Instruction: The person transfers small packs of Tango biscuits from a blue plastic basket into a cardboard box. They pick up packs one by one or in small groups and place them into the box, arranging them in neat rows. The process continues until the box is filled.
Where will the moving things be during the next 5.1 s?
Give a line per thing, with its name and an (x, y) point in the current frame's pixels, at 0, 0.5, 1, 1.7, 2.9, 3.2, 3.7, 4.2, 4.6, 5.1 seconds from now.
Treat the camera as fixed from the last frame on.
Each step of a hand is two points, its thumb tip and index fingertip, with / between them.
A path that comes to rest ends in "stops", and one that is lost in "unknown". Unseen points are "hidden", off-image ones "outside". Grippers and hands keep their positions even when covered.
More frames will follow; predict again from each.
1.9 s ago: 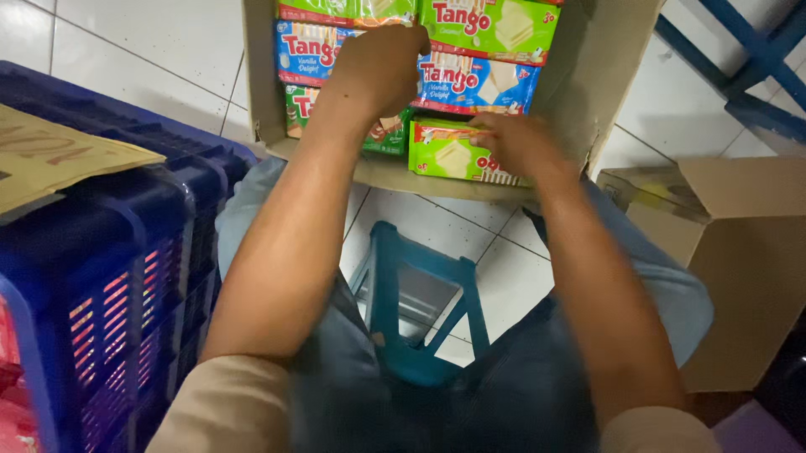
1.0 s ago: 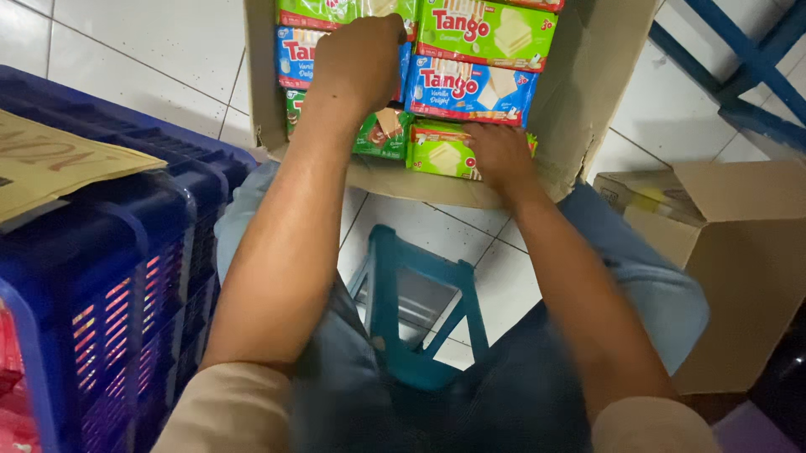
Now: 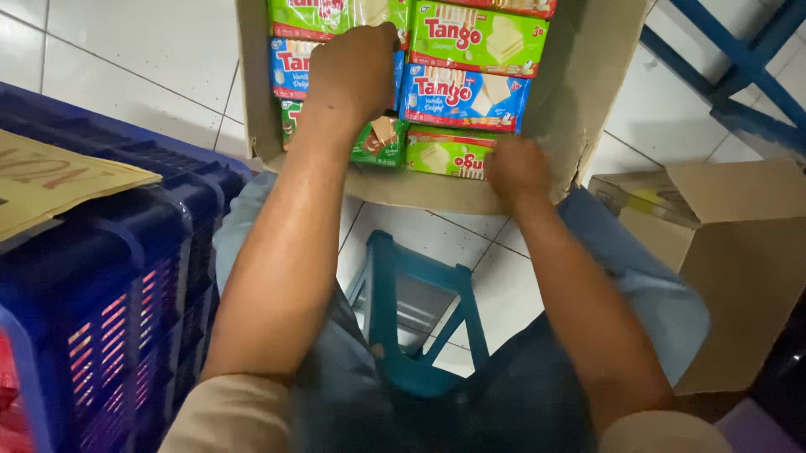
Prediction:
left hand: (371, 89)/(390, 52) (359, 89)/(383, 60) (364, 90)/(389, 65) (384, 92)/(390, 91) (448, 175)/(441, 167) (452, 171)/(435, 170) (462, 179)/(446, 164) (453, 170)/(440, 163) (441, 174)/(439, 185) (401, 140)/(404, 142)
right hand: (492, 160)/(501, 168) (482, 168)/(489, 162) (471, 158)/(480, 158) (461, 154)/(474, 155) (459, 154)/(477, 144) (456, 145)/(469, 143) (451, 150)/(466, 139) (455, 151)/(468, 143) (459, 172)/(470, 146) (502, 179)/(511, 146)

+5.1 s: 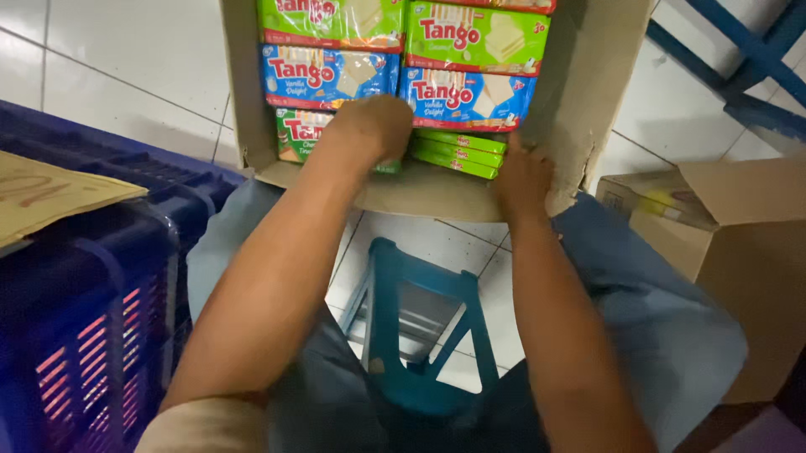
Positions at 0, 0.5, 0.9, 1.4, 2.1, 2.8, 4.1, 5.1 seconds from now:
bunch of green Tango wafer packs: (457, 152) (458, 159) (449, 161) (446, 169) (461, 147) stops
left hand: (391, 147)/(395, 148) (387, 124)/(398, 122) (384, 126)/(395, 131) (398, 122)/(400, 131) (441, 189)/(439, 177) (335, 131)/(344, 138) outside outside
right hand: (499, 183)/(507, 150) (489, 161)/(497, 155) (484, 161)/(495, 154) (466, 163)/(477, 159) (457, 195)/(462, 189) (493, 226)/(488, 217) (426, 297)/(436, 265) (440, 291)/(441, 267)

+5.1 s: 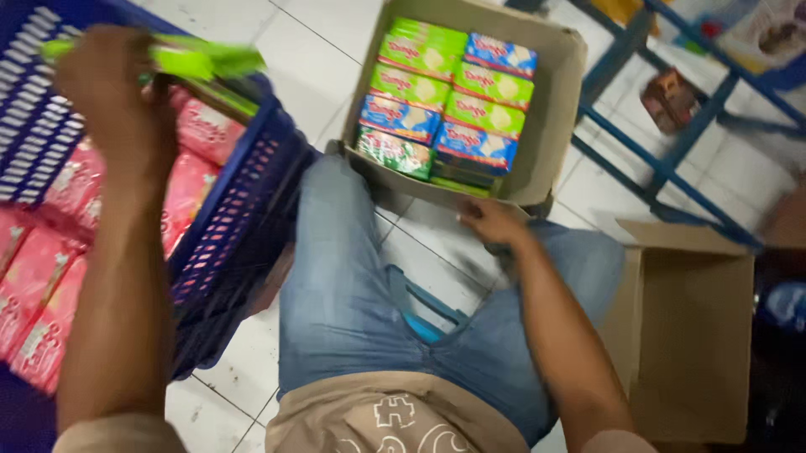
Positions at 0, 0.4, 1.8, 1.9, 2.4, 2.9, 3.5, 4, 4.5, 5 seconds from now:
green Tango wafer pack: (157, 57) (428, 107) (458, 181) (458, 182) (461, 178) stops
left hand: (180, 74)/(165, 71) (438, 115)/(459, 91) (480, 193)/(465, 196) (473, 195)/(464, 195) (477, 185)/(475, 185) (475, 181)/(472, 187) (480, 182)/(470, 188) (463, 146)/(465, 152) (207, 112)/(220, 98) (251, 113)/(254, 105)
right hand: (461, 223)/(462, 213) (538, 131)/(534, 114) (552, 102)/(548, 87) (554, 103)/(550, 87) (554, 103)/(549, 89) (553, 109)/(547, 94) (549, 111)/(542, 97) (533, 104)/(532, 97) (487, 139)/(480, 129) (475, 180)/(470, 170)

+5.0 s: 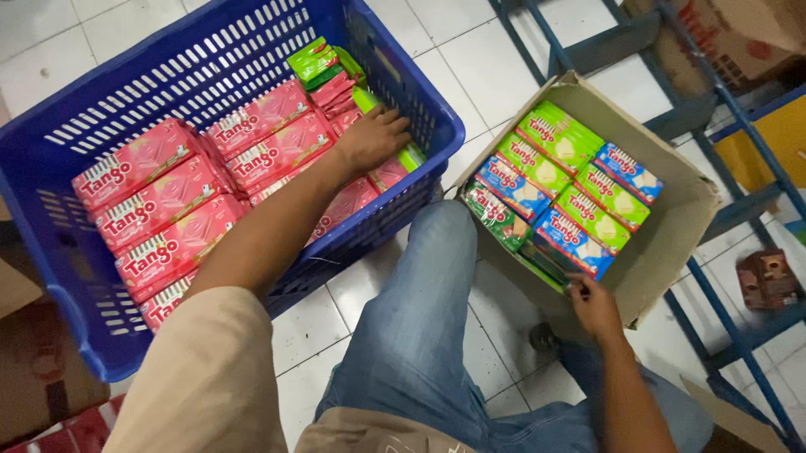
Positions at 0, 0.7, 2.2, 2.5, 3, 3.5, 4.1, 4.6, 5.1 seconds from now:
green Tango wafer pack: (388, 128) (607, 186) (550, 272) (551, 275) (555, 274) (552, 273) (548, 273) (552, 274) (624, 269)
left hand: (402, 149)/(407, 144) (597, 191)/(633, 181) (560, 292)/(562, 296) (558, 303)/(568, 318) (558, 301)/(560, 302) (556, 300)/(563, 300) (528, 278)/(565, 305) (554, 298)/(562, 300) (610, 248)/(611, 253)
right hand: (571, 295)/(568, 283) (632, 286)/(636, 296) (697, 254)/(702, 243) (698, 258)/(701, 245) (699, 257)/(701, 246) (700, 257)/(702, 244) (697, 261)/(699, 248) (696, 264)/(699, 250) (688, 261)/(694, 247)

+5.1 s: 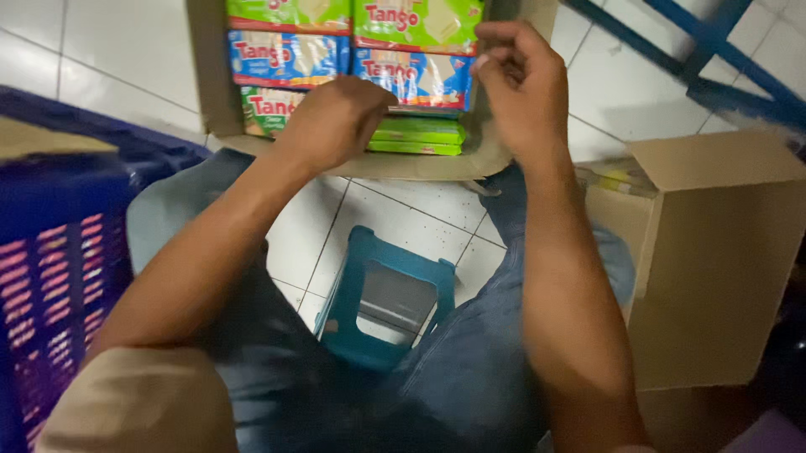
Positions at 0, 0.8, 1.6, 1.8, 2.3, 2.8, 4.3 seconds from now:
green Tango wafer pack: hidden outside outside outside outside outside (332, 21)
left hand: (377, 116)/(384, 122) outside outside outside outside outside (175, 262)/(45, 204)
right hand: (483, 67)/(479, 37) (37, 292)/(9, 275) outside outside outside outside (467, 11)/outside

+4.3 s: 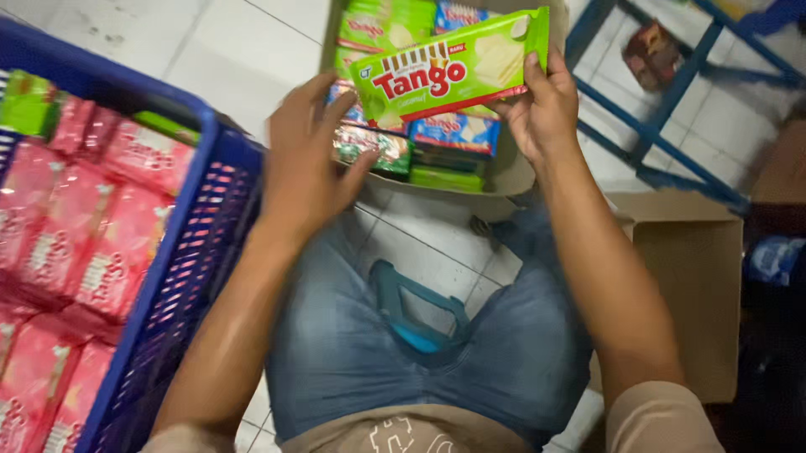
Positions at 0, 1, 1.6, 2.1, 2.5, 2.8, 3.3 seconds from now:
green Tango wafer pack: (450, 68) (457, 155) (451, 151) (456, 150) (451, 155) (450, 164) (450, 165)
left hand: (376, 159)/(353, 101) (434, 157)/(437, 162) (427, 159)/(425, 170) (429, 172)/(425, 181) (424, 173)/(423, 179) (418, 171)/(417, 179) (419, 164)/(416, 170)
right hand: (529, 64)/(529, 41) (485, 170)/(479, 168) (489, 154)/(482, 158) (486, 174)/(469, 167) (490, 173)/(487, 177) (471, 182)/(473, 182) (471, 186)/(473, 181)

